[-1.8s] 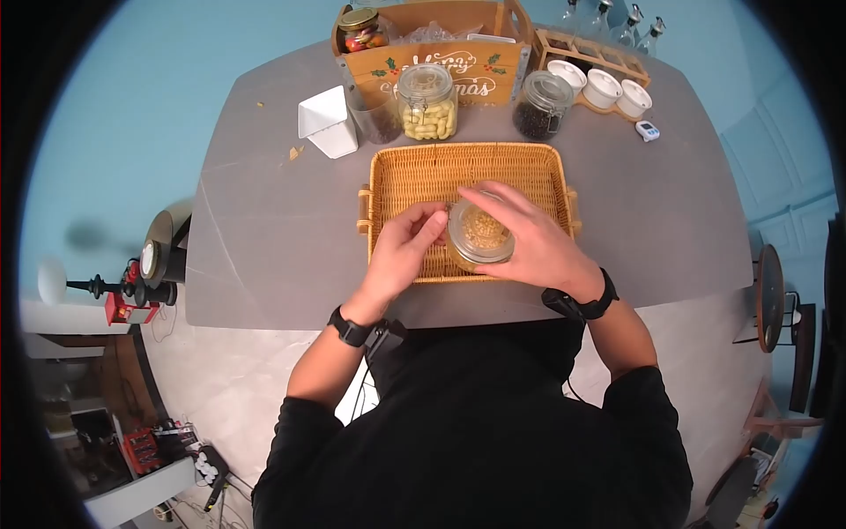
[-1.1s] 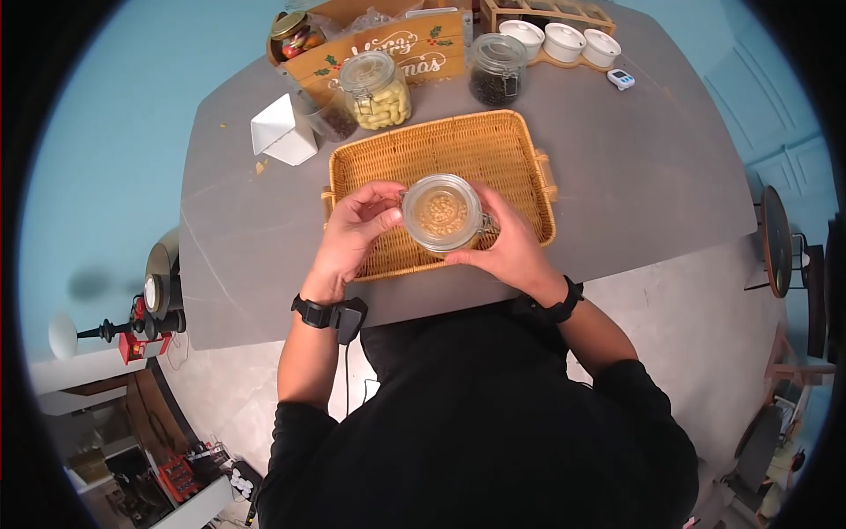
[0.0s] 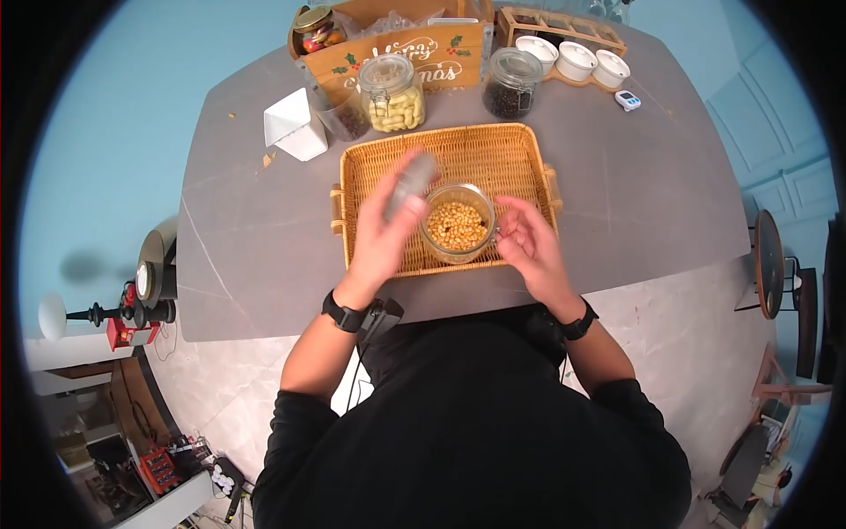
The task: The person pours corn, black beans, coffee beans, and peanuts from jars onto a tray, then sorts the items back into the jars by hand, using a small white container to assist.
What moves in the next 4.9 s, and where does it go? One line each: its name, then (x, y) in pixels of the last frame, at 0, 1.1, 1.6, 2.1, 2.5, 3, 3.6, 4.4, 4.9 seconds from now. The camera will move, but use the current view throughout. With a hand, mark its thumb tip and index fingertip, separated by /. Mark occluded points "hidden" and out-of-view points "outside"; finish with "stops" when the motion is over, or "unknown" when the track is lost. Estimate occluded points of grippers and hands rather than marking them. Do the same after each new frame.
large clip-top glass corn jar: (457, 224) (436, 223) (430, 220) (421, 202) (391, 188) (381, 189) (369, 189) (346, 219) (397, 253)
yellow corn kernels: (456, 226) (445, 225) (441, 225) (465, 228) (436, 202) (422, 194) (383, 197) (375, 186) (375, 186)
left hand: (421, 195)/(419, 152) (410, 220)/(392, 180) (403, 206)/(410, 171) (367, 180)/(409, 168) (418, 193)/(411, 175) (381, 182)/(412, 174) (355, 182)/(409, 163) (425, 260)/(364, 184) (430, 302)/(381, 216)
right hand: (495, 248)/(500, 203) (472, 273)/(471, 167) (450, 266)/(415, 169) (424, 220)/(410, 155) (371, 200)/(394, 147) (358, 204)/(398, 164) (350, 209)/(378, 166) (372, 234)/(391, 112) (531, 111)/(461, 101)

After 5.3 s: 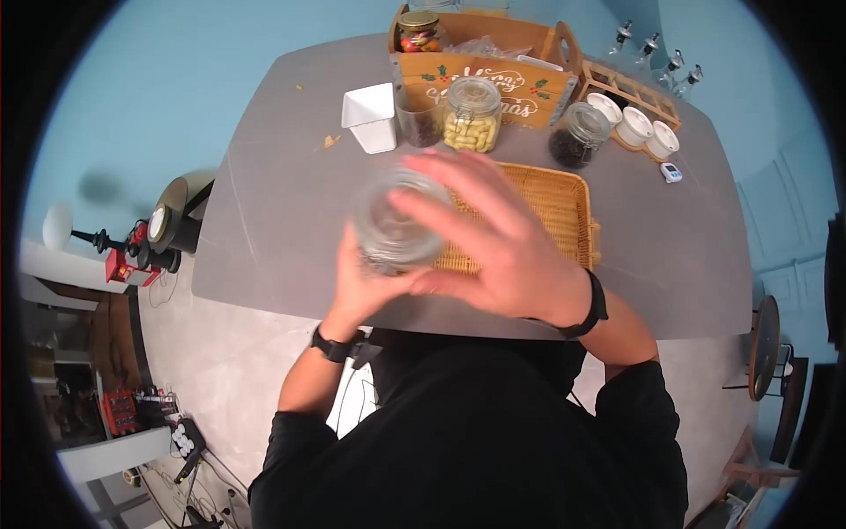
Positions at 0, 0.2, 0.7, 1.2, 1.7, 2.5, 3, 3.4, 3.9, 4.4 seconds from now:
large clip-top glass corn jar: (400, 222) (317, 183) (322, 165) (339, 162) stops
small clip-top glass bean jar: (579, 136) (579, 136) (575, 134) (597, 157) (531, 244) (532, 242) (536, 239) (530, 245) (525, 241) (526, 227)
black beans: (570, 148) (570, 148) (567, 146) (574, 167) (526, 248) (529, 244) (533, 240) (529, 246) (524, 242) (507, 239)
left hand: (427, 270)/(386, 201) (350, 219)/(317, 181) (353, 185)/(314, 169) (294, 224)/(263, 205) (511, 203)/(511, 217) (530, 277)/(545, 205) (538, 269)/(547, 204) (464, 163)/(500, 171) (478, 196)/(482, 194) (522, 225)/(511, 199)
right hand: (412, 274)/(406, 200) (563, 132)/(577, 109) (560, 128)/(598, 104) (585, 174)/(622, 117) (523, 274)/(538, 197) (534, 278)/(559, 269) (555, 275)/(569, 261) (551, 278)/(567, 250) (512, 266)/(556, 212) (548, 223)/(549, 201)

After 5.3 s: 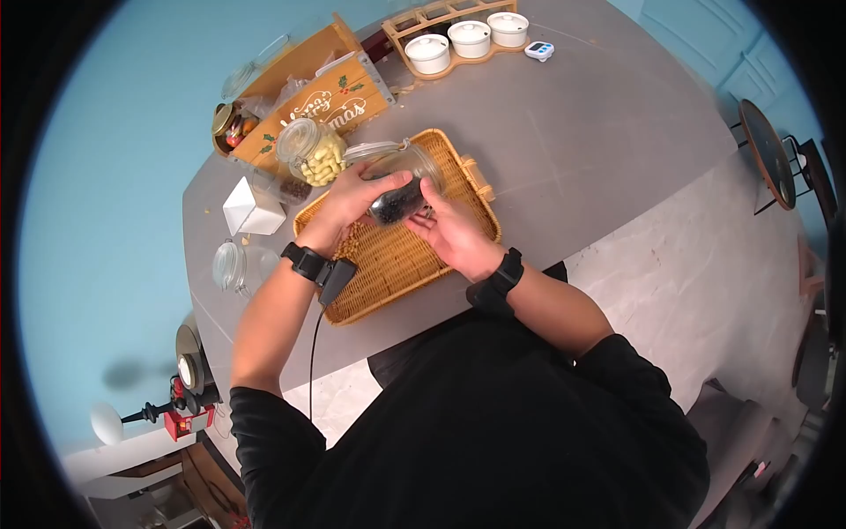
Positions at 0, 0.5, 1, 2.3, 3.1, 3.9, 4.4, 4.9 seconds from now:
small clip-top glass bean jar: (402, 185) (404, 179) (401, 173) (381, 222) (298, 322) (228, 302) stops
glass jar of peanuts: (313, 152) (313, 152) (313, 152) (313, 152) (313, 152) (312, 157) (297, 154) (326, 171)
black beans: (397, 202) (413, 190) (452, 184) (351, 220) stops
left hand: (409, 174)/(384, 170) (418, 166)/(377, 152) (426, 171)/(380, 143) (326, 237)/(289, 148) (305, 364)/(255, 300) (229, 316)/(203, 284) (223, 326)/(174, 303) (263, 239)/(246, 223)
right hand: (425, 178)/(408, 190) (431, 177)/(405, 188) (437, 177)/(398, 189) (381, 266)/(388, 177) (319, 354)/(268, 289) (284, 170)/(304, 110) (283, 158)/(284, 104) (317, 181)/(308, 117)

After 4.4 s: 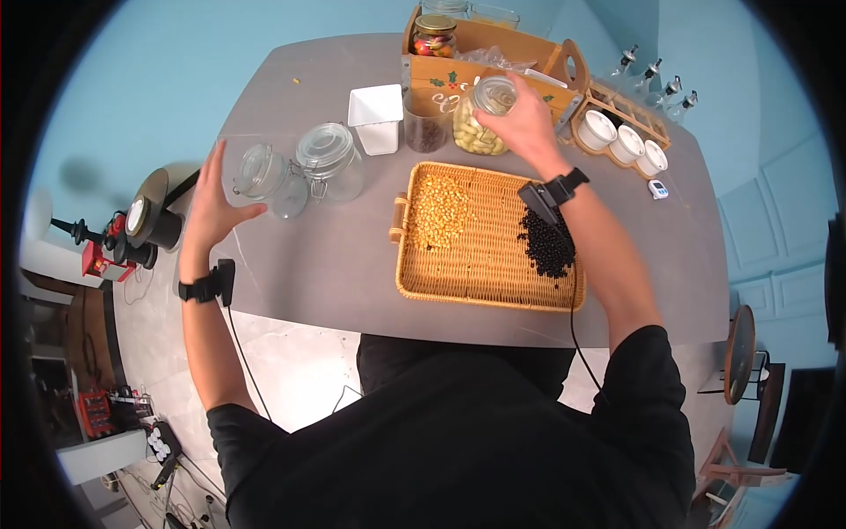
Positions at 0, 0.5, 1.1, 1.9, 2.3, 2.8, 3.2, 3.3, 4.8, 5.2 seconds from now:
glass jar of peanuts: (484, 119) (529, 166) (532, 142) stops
clear plastic cup: (426, 123) (426, 123) (443, 113) (520, 258) (500, 269) (504, 274) (514, 273) (524, 266) (625, 305) (626, 307)
brown coffee beans: (426, 135) (426, 135) (448, 122) (537, 268) (519, 278) (493, 282) (495, 284) (497, 285) (611, 295) (611, 295)
left hand: (255, 204)/(223, 137) (415, 162)/(417, 134) (435, 116)/(431, 113) (511, 293)/(506, 284) (478, 252)/(479, 244) (487, 244)/(496, 247) (486, 245)/(499, 249) (487, 249)/(500, 251) (522, 292)/(548, 285) (545, 296)/(556, 294)
right hand: (476, 111)/(510, 73) (528, 169)/(553, 115) (522, 134)/(548, 102) (520, 302)/(516, 232) (523, 296)/(504, 243) (526, 290)/(506, 247) (528, 272)/(511, 249) (529, 273)/(510, 251) (601, 326)/(638, 282) (602, 325)/(639, 284)

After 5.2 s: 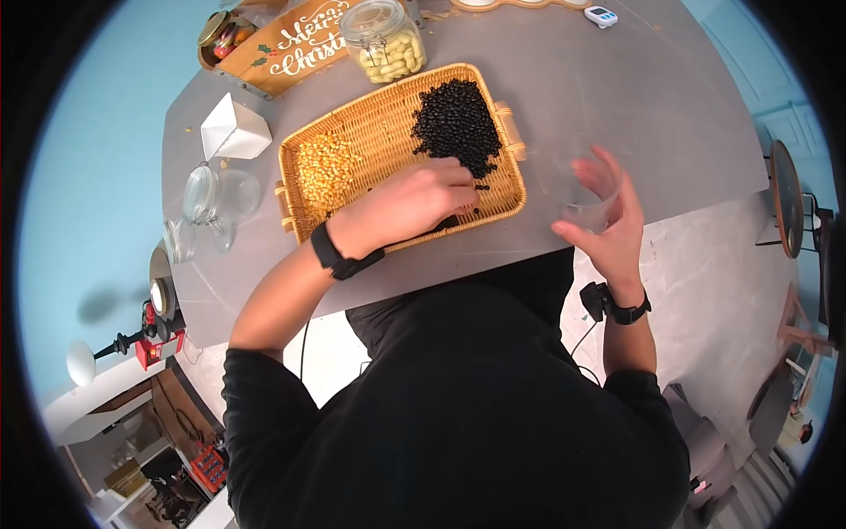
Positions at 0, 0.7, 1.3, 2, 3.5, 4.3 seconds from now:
left hand: (458, 213)/(472, 204) (480, 182)/(483, 173) (470, 174)/(472, 161) (451, 183)/(452, 162) (385, 188)/(404, 170) (408, 210)/(439, 190)
right hand: (549, 224)/(592, 146) (555, 230)/(601, 156) (552, 234)/(597, 159) (552, 234)/(597, 161) (538, 238)/(584, 161) (537, 240)/(584, 163)

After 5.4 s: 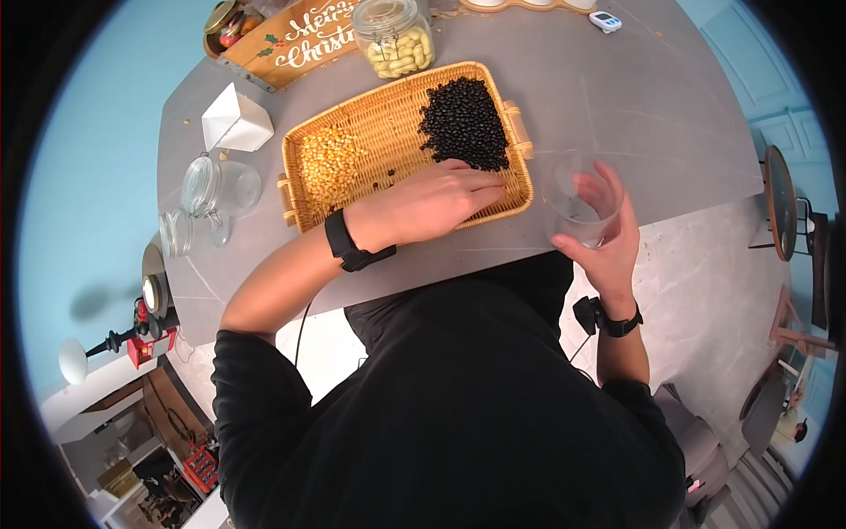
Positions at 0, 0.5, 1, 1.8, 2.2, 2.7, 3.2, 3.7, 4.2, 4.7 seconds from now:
clear plastic cup: (582, 200) (583, 199) (574, 190) (570, 190) (568, 190) (569, 195) (420, 244) (249, 132) (298, 85) (285, 92)
left hand: (470, 206)/(504, 192) (458, 195)/(495, 186) (352, 219)/(381, 181) (361, 213)/(390, 177) (347, 240)/(368, 204) (341, 236)/(353, 205) (439, 305)/(392, 177) (284, 152)/(223, 121) (321, 98)/(285, 77) (310, 106)/(258, 94)

